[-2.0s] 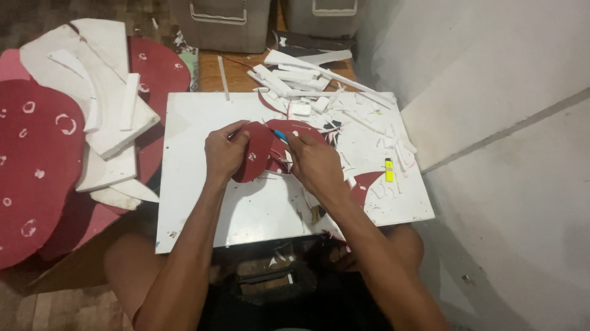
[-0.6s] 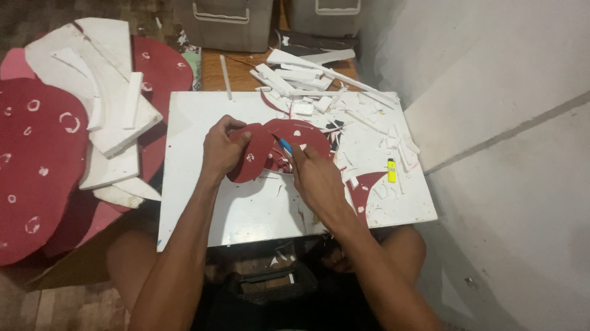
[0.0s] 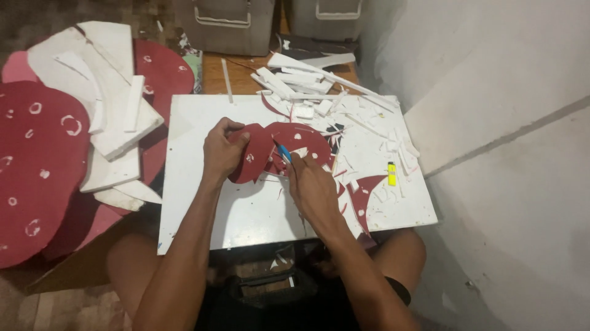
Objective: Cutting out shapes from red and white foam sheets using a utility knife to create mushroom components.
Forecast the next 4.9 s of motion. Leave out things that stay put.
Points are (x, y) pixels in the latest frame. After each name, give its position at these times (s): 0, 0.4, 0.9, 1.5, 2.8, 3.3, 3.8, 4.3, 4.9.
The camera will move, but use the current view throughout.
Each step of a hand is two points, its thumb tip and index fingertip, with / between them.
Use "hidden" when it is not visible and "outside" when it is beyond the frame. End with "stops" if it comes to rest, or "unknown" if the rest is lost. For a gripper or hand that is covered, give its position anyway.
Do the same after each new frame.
blue utility knife: (285, 153) (281, 161) (280, 137) (282, 140) (308, 141) (315, 142) (297, 153) (326, 152) (376, 132)
small red foam oval: (253, 154) (249, 152) (251, 162) (251, 162) (269, 145) (281, 148) (261, 161) (225, 166) (290, 163)
larger red foam oval with white spots: (301, 143) (301, 143) (301, 143) (301, 143) (301, 143) (301, 143) (301, 143) (301, 143) (325, 122)
left hand: (247, 137)/(243, 130) (242, 135)/(238, 127) (256, 146)/(253, 136) (256, 146)/(252, 136) (255, 152)/(244, 136) (250, 144)/(261, 141) (231, 156)/(242, 152) (209, 168)/(204, 167) (276, 154)/(277, 151)
right hand: (289, 166)/(292, 159) (286, 173)/(289, 170) (298, 144)/(291, 139) (298, 147)/(295, 145) (286, 155)/(301, 154) (310, 146)/(310, 146) (290, 155)/(288, 159) (310, 158)/(313, 163) (353, 140)/(359, 141)

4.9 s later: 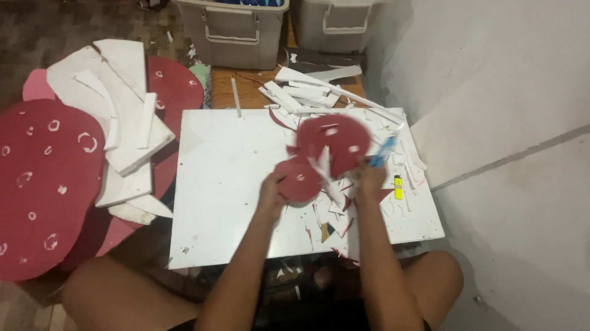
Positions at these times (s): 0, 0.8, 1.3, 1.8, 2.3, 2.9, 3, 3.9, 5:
blue utility knife: (383, 151) (322, 195) (336, 167) (348, 158) (332, 174) (323, 184) (337, 178) (326, 182) (273, 168)
small red foam oval: (298, 181) (203, 187) (206, 188) (206, 188) (206, 188) (206, 188) (206, 188) (206, 188) (216, 193)
larger red foam oval with white spots: (333, 144) (263, 180) (263, 180) (276, 177) (297, 186) (286, 188) (290, 189) (289, 182) (323, 178)
jagged red foam offcut with white mark: hidden (320, 168) (320, 167) (365, 165) (374, 161) stops
left hand: (284, 172)/(285, 169) (228, 197)/(218, 191) (237, 209)/(243, 209) (257, 201)/(257, 201) (264, 154)/(271, 164) (256, 157)/(264, 172) (251, 158)/(263, 174) (251, 164)/(265, 170) (214, 190)/(190, 182)
right hand: (360, 159)/(366, 159) (302, 207)/(309, 206) (321, 177)/(326, 174) (334, 165)/(334, 163) (330, 173)/(325, 174) (320, 177)/(314, 182) (329, 177)/(325, 182) (326, 170)/(319, 174) (262, 182)/(266, 182)

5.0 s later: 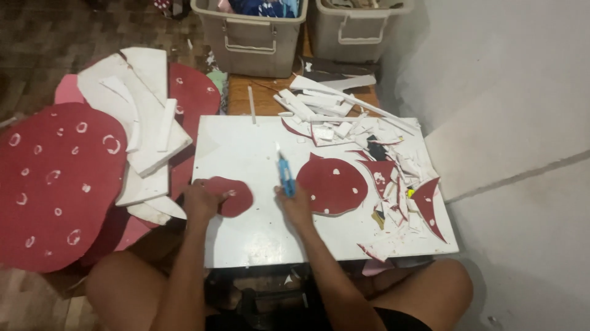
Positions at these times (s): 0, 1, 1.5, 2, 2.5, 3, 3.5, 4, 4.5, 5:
blue utility knife: (286, 175) (309, 177) (300, 177) (354, 162) (351, 110) (374, 122) (324, 195) (337, 190) (306, 230) (306, 230)
small red foam oval: (229, 197) (282, 187) (260, 193) (261, 171) stops
larger red foam oval with white spots: (332, 187) (332, 187) (332, 187) (357, 191) stops
left hand: (227, 193)/(205, 184) (270, 179)/(274, 176) (252, 195)/(247, 189) (260, 191)/(233, 176) (336, 239)/(323, 213) (281, 207)/(279, 205) (270, 219)/(270, 214) (271, 213)/(255, 197) (266, 238)/(262, 230) (285, 169)/(289, 161)
right hand: (274, 188)/(278, 188) (302, 176)/(304, 179) (283, 181)/(284, 185) (330, 176)/(334, 177) (344, 140)/(351, 138) (361, 145)/(364, 145) (301, 214)/(303, 206) (306, 212)/(308, 218) (353, 153)/(351, 152) (354, 155)/(356, 153)

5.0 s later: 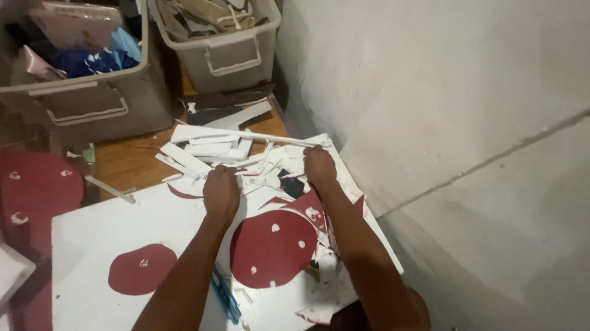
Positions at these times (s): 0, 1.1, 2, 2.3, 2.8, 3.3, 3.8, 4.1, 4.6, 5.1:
blue utility knife: (224, 294) (224, 294) (224, 294) (224, 294) (224, 294) (224, 294) (225, 233) (231, 233) (176, 264) (166, 270)
curved triangular red foam offcut: (359, 206) (359, 206) (391, 206) (341, 206) stops
small white foam bit: hidden (203, 200) (237, 244) (269, 245) (186, 244) (179, 241) (181, 238) (155, 238) (182, 238) (182, 239)
left hand: (230, 184)/(234, 175) (212, 202)/(202, 191) (244, 245)/(241, 235) (268, 245)/(271, 238) (183, 251)/(181, 246) (172, 249)/(172, 244) (178, 244)/(174, 235) (162, 239)/(160, 233) (184, 242)/(178, 232) (182, 242)/(182, 236)
right hand: (304, 157)/(307, 154) (222, 262)/(225, 245) (387, 215)/(392, 208) (291, 237)/(293, 223) (244, 236)/(248, 240) (198, 233)/(196, 228) (259, 234)/(269, 224) (265, 233)/(270, 232) (221, 254)/(226, 239) (214, 257)/(216, 243)

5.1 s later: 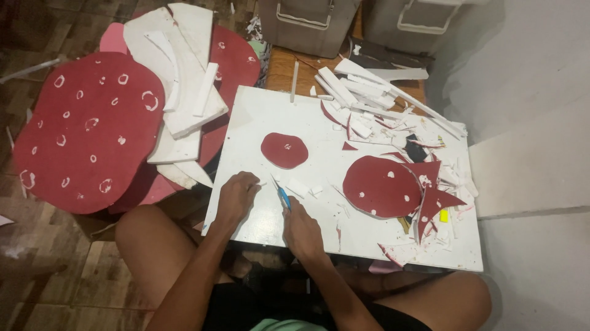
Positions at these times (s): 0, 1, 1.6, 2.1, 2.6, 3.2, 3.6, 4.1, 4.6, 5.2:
blue utility knife: (284, 197) (278, 192) (273, 190) (269, 190) (271, 189) (278, 182) (278, 184) (281, 181) (281, 193) (281, 180)
small white foam bit: (259, 184) (260, 181) (258, 178) (259, 179) (261, 179) (265, 176) (266, 172) (267, 170) (257, 164) (262, 168)
left hand: (259, 186)/(259, 181) (258, 186)/(258, 179) (256, 184)/(253, 179) (253, 183)/(257, 178) (254, 183)/(259, 178) (261, 180)/(260, 178) (264, 177)/(262, 164) (267, 178)/(264, 165) (258, 168)/(253, 153) (260, 173)/(257, 165)
right hand: (286, 210)/(288, 198) (283, 208)/(284, 192) (282, 204)/(282, 186) (280, 203)/(275, 185) (281, 201)/(276, 183) (282, 194)/(282, 179) (283, 193)/(283, 179) (281, 193)/(285, 179) (281, 203)/(284, 188) (287, 185)/(281, 173)

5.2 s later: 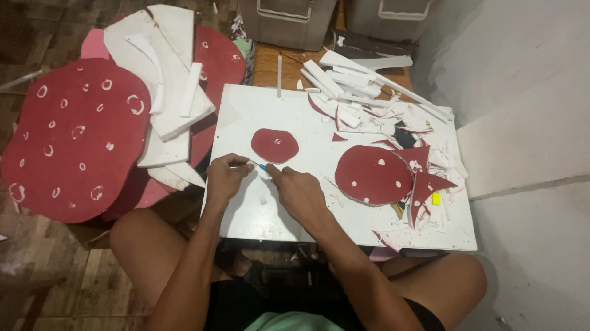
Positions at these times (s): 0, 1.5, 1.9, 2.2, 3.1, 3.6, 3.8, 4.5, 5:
blue utility knife: (263, 167) (272, 160) (267, 162) (265, 162) (269, 156) (271, 160) (272, 162) (270, 154) (267, 156)
small white foam bit: (252, 164) (251, 156) (253, 157) (254, 157) (258, 155) (260, 157) (261, 157) (256, 151) (258, 153)
left hand: (250, 169)/(247, 161) (251, 160)/(246, 152) (252, 163)/(248, 153) (252, 163)/(250, 156) (256, 157)/(252, 154) (260, 161)/(254, 153) (259, 163)/(255, 154) (254, 158)/(252, 150) (253, 158)/(255, 151)
right hand: (276, 178)/(269, 167) (280, 175)/(278, 162) (276, 175)/(274, 163) (276, 176)/(274, 165) (277, 169)/(279, 163) (281, 172)/(279, 165) (280, 175)/(280, 165) (280, 165)/(279, 160) (282, 169)/(279, 164)

